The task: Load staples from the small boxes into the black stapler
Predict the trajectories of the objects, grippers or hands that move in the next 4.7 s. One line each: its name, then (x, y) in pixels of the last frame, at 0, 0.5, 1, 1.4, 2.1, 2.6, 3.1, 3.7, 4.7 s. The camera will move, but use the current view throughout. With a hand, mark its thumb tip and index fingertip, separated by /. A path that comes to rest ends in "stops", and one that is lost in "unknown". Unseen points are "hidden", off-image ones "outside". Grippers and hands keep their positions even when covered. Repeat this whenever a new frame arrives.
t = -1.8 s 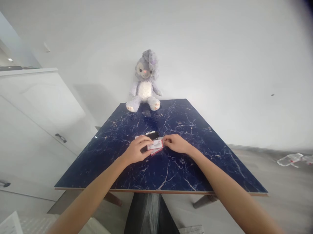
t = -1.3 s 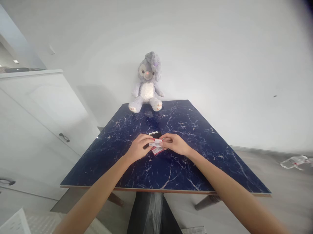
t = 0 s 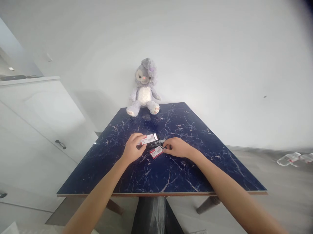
black stapler with orange tip: (156, 144) (156, 144) (156, 144) (156, 144) (156, 144) (156, 144) (156, 144) (156, 144) (151, 139)
red and white staple box: (149, 139) (148, 138) (150, 140) (151, 141) (152, 140) (152, 144) (153, 143) (152, 144) (168, 161)
left hand: (144, 143)/(147, 137) (143, 142)/(145, 134) (146, 144)/(148, 138) (147, 145)/(149, 139) (149, 148)/(149, 142) (150, 150)/(151, 144) (150, 151)/(152, 146) (151, 151)/(152, 145) (147, 143)/(148, 139)
right hand: (164, 150)/(164, 149) (166, 144)/(166, 145) (163, 142)/(158, 142) (160, 142)/(158, 139) (161, 136)/(160, 137) (161, 139)/(158, 140) (162, 139)/(159, 140) (162, 140)/(157, 140) (167, 142)/(165, 140)

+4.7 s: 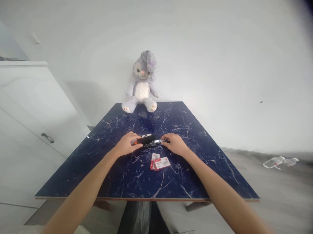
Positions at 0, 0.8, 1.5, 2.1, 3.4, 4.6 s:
red and white staple box: (162, 163) (163, 164) (142, 142) (139, 148) (149, 156) (149, 156)
red and white staple box: (155, 161) (155, 161) (148, 158) (149, 149) (147, 141) (145, 140)
left hand: (142, 143)/(143, 139) (152, 159)/(155, 150) (138, 144)/(139, 140) (140, 141)/(140, 140) (144, 141)/(147, 137) (142, 138)/(144, 136)
right hand: (162, 142)/(161, 140) (164, 134)/(162, 133) (157, 157)/(154, 157) (158, 152)/(156, 149) (157, 142)/(155, 137) (159, 140)/(160, 139)

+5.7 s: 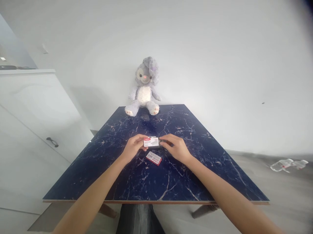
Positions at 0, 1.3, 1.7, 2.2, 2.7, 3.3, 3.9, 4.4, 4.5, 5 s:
black stapler with orange tip: (154, 148) (154, 148) (154, 148) hidden hidden hidden (152, 142) stops
red and white staple box: (151, 142) (152, 141) (152, 139) (155, 143) (155, 144) (155, 146) (157, 153) stops
left hand: (147, 140)/(148, 139) (147, 143)/(149, 138) (148, 142)/(148, 137) (151, 147)/(151, 141) (151, 149)/(151, 143) (153, 152)/(153, 144) (145, 142)/(146, 141) (145, 141)/(146, 141) (145, 144)/(147, 140) (147, 149)/(148, 139)
right hand: (162, 143)/(159, 139) (164, 142)/(163, 143) (164, 139)/(165, 139) (163, 140)/(164, 140) (163, 140)/(164, 140) (162, 142)/(163, 140) (166, 144)/(163, 144) (164, 145)/(162, 144) (164, 145)/(162, 143) (166, 146)/(164, 131)

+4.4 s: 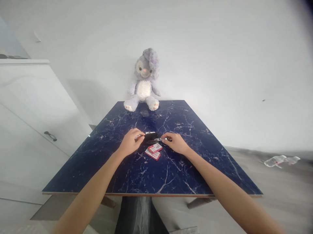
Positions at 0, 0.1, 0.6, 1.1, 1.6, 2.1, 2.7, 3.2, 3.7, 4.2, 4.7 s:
black stapler with orange tip: (151, 138) (150, 138) (150, 139) (160, 139) (160, 130) stops
red and white staple box: (153, 154) (153, 154) (153, 154) (153, 154) (153, 154) (161, 164) (153, 144) (151, 145) (152, 145) (145, 140) (149, 146)
red and white staple box: (156, 148) (156, 148) (156, 148) (156, 148) (170, 159) (166, 163) (159, 144) (156, 145) (156, 145) (159, 140) (156, 145)
red and white staple box: hidden hidden hidden (140, 136) (148, 147) (150, 147) (146, 152) stops
left hand: (143, 137)/(145, 136) (144, 139)/(146, 136) (146, 145)/(147, 135) (142, 139)/(143, 132) (151, 154)/(154, 137) (150, 156)/(154, 137) (149, 146)/(154, 136) (152, 149)/(156, 142) (154, 152)/(156, 141) (149, 141)/(147, 132) (148, 140)/(149, 139)
right hand: (163, 140)/(161, 140) (163, 141)/(161, 139) (165, 142)/(164, 127) (168, 136)/(167, 126) (173, 166)/(171, 156) (167, 171)/(163, 163) (156, 153)/(154, 132) (153, 156)/(155, 134) (153, 155)/(153, 135) (155, 148)/(157, 131) (156, 151)/(152, 138)

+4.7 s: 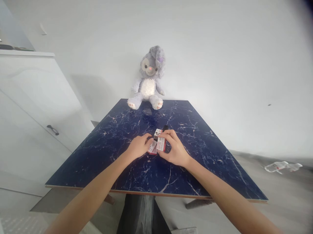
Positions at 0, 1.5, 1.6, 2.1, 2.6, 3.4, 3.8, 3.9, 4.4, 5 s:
black stapler with orange tip: (166, 129) (166, 129) (166, 129) (165, 135) (164, 136) (165, 143) (164, 143) (164, 144) (164, 144) (180, 129)
red and white staple box: (153, 145) (152, 148) (152, 148) (155, 150) (154, 150) (156, 151) (156, 151) (156, 151) (156, 153) (174, 138)
red and white staple box: (160, 144) (157, 144) (156, 145) (154, 143) (154, 144) (157, 145) (157, 144) (157, 145) (157, 147) (174, 133)
red and white staple box: (152, 151) (152, 151) (153, 152) (157, 153) (155, 153) (157, 154) (157, 154) (157, 154) (158, 156) (176, 140)
small white box with black print: (158, 133) (158, 133) (158, 133) (158, 133) (158, 133) (161, 134) (160, 134) (159, 135) (160, 136) (175, 127)
left hand: (152, 139)/(153, 138) (155, 140)/(156, 136) (155, 140)/(156, 138) (155, 154)/(154, 145) (155, 154)/(154, 144) (157, 157)/(157, 138) (159, 157)/(159, 132) (159, 157)/(159, 132) (158, 158)/(155, 131) (177, 144)/(172, 124)
right hand: (161, 150)/(158, 137) (153, 154)/(158, 138) (152, 154)/(156, 140) (164, 138)/(167, 127) (161, 144)/(165, 127) (164, 143)/(165, 130) (166, 132)/(161, 130) (166, 132)/(161, 130) (168, 131)/(164, 132) (178, 129)/(179, 126)

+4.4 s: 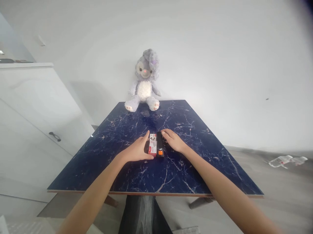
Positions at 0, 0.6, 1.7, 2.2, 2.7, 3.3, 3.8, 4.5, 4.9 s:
black stapler with orange tip: (160, 144) (176, 128) (193, 123) (192, 123) (193, 128) stops
red and white staple box: (153, 154) (170, 138) (187, 131) stops
red and white staple box: (153, 148) (170, 134) (186, 127) stops
red and white staple box: (153, 157) (171, 140) (187, 133) stops
small white box with black print: (153, 137) (169, 127) (183, 121) (182, 122) stops
left hand: (154, 159)/(151, 132) (173, 143)/(167, 125) (187, 135)/(182, 121) (181, 132)/(177, 122) (151, 130)/(150, 127) stops
right hand: (163, 132)/(160, 133) (173, 129)/(175, 126) (195, 122)/(195, 122) (197, 121)/(198, 120) (159, 127)/(159, 127) (157, 130)/(156, 129) stops

